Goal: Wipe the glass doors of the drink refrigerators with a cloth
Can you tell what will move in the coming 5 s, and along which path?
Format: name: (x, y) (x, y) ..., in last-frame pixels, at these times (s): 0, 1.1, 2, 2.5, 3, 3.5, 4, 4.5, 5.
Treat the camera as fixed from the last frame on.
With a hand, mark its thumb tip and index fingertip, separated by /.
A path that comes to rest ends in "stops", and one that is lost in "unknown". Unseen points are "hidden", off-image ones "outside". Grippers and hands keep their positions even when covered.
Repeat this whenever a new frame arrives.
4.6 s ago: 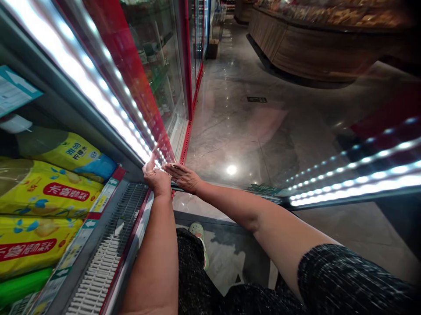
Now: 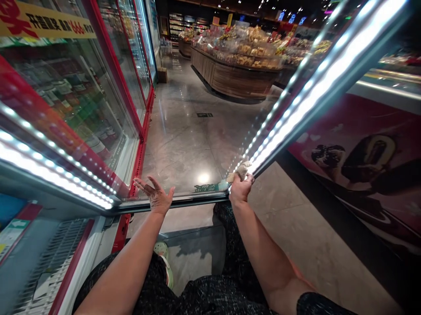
beige cleaning cloth: hidden (258, 158) (237, 165) (223, 165) (215, 165) (197, 169) (180, 175) (167, 179) (154, 182)
left hand: (174, 186)/(148, 175) (169, 187)/(145, 176) (167, 186)/(148, 171) (164, 187)/(148, 171) (159, 187)/(142, 171) (154, 187)/(138, 171) (152, 186)/(135, 171) (144, 186)/(123, 170) (138, 188)/(116, 171)

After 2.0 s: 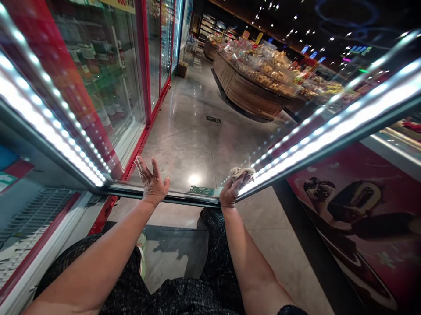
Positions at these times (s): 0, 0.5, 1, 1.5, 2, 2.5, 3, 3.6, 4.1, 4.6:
beige cleaning cloth: (241, 175) (228, 172) (220, 170) (202, 169) (183, 171) (170, 172) (156, 171) (131, 158) (117, 150) (98, 146)
left hand: (168, 179)/(153, 158) (164, 178)/(153, 158) (159, 177)/(147, 157) (154, 176)/(144, 156) (152, 174)/(140, 155) (145, 172)/(129, 151) (138, 172)/(121, 150) (127, 165)/(102, 148) (107, 162)/(86, 143) (91, 158)/(67, 141)
right hand: (230, 180)/(246, 172) (213, 179)/(227, 169) (208, 176)/(216, 167) (195, 178)/(193, 167) (184, 177)/(174, 168) (172, 177)/(160, 169) (156, 177)/(142, 169) (130, 170)/(113, 161) (117, 163)/(100, 155) (99, 159)/(80, 150)

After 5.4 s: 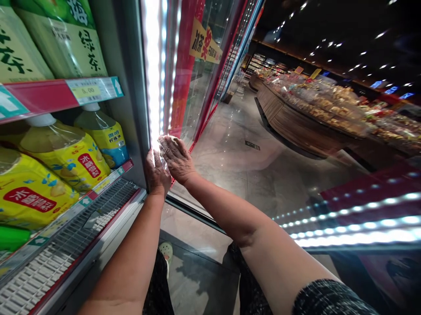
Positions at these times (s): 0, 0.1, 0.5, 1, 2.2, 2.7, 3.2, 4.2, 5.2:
beige cleaning cloth: (170, 147) (170, 145) (177, 151) (199, 161) (236, 192) (256, 206) (282, 220) (320, 229) (340, 229)
left hand: (166, 164)/(155, 149) (166, 164)/(154, 149) (171, 164)/(160, 146) (178, 167)/(173, 144) (206, 187)/(212, 163) (218, 197)/(233, 178) (231, 205)/(252, 194) (243, 206)/(261, 194) (250, 199)/(262, 184)
right hand: (165, 155)/(157, 145) (166, 154)/(157, 144) (175, 159)/(164, 150) (197, 173)/(186, 161) (236, 197)/(225, 187) (256, 213)/(245, 200) (271, 222)/(286, 215) (309, 234)/(336, 233) (323, 231)/(348, 225)

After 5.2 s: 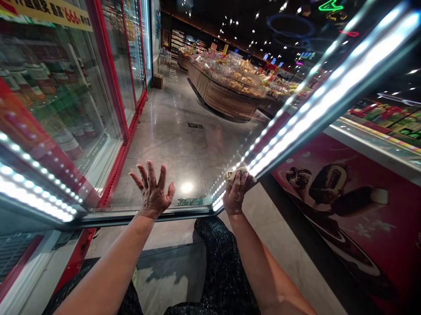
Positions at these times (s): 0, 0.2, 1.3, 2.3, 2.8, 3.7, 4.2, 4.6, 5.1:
beige cleaning cloth: (238, 174) (242, 165) (227, 163) (199, 162) (183, 158) (146, 158) (118, 153) (101, 164) (67, 163)
left hand: (172, 183)/(162, 167) (168, 181)/(160, 165) (153, 176)/(146, 157) (134, 173)/(129, 155) (119, 173)/(110, 155) (88, 173)/(71, 153) (80, 173)/(61, 153) (67, 180)/(58, 155) (44, 186)/(20, 156)
right hand: (231, 181)/(241, 169) (231, 174)/(246, 163) (214, 173)/(225, 160) (186, 175)/(188, 160) (171, 173)/(168, 158) (142, 174)/(126, 160) (121, 173)/(92, 156) (103, 180)/(72, 168) (71, 179)/(34, 170)

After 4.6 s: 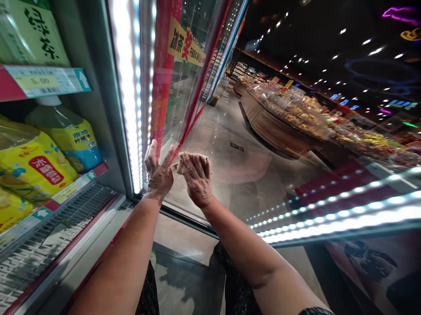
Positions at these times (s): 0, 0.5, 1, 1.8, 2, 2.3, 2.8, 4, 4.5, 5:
beige cleaning cloth: (193, 164) (178, 156) (162, 148) (150, 137) (152, 107) (151, 117) (163, 122) (203, 125) (214, 147) (228, 169)
left hand: (168, 167)/(174, 148) (154, 165)/(155, 142) (147, 162)/(142, 140) (141, 162)/(127, 139) (143, 166)/(128, 140) (137, 150)/(115, 116) (145, 125)/(149, 93) (157, 143)/(156, 101) (164, 156)/(169, 117) unknown
right hand: (189, 176)/(179, 160) (174, 167)/(162, 154) (159, 159)/(146, 147) (141, 147)/(135, 142) (140, 123)/(130, 115) (142, 125)/(130, 116) (155, 132)/(142, 126) (193, 142)/(180, 126) (205, 160)/(195, 147) (221, 177)/(212, 167)

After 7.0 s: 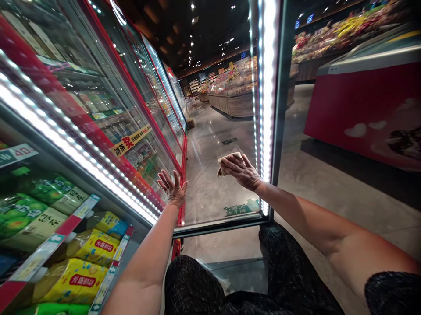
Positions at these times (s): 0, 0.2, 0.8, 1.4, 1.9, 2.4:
beige cleaning cloth: (230, 163) (237, 175) (258, 162) (266, 146) (257, 140) (246, 147)
left hand: (185, 182)/(173, 167) (186, 182)/(174, 168) (187, 181)/(175, 169) (197, 175)/(190, 161) stops
right hand: (233, 173)/(221, 168) (237, 179)/(227, 176) (261, 167)/(249, 160) (266, 155)/(255, 145) (255, 149)/(247, 137) (246, 157)/(240, 144)

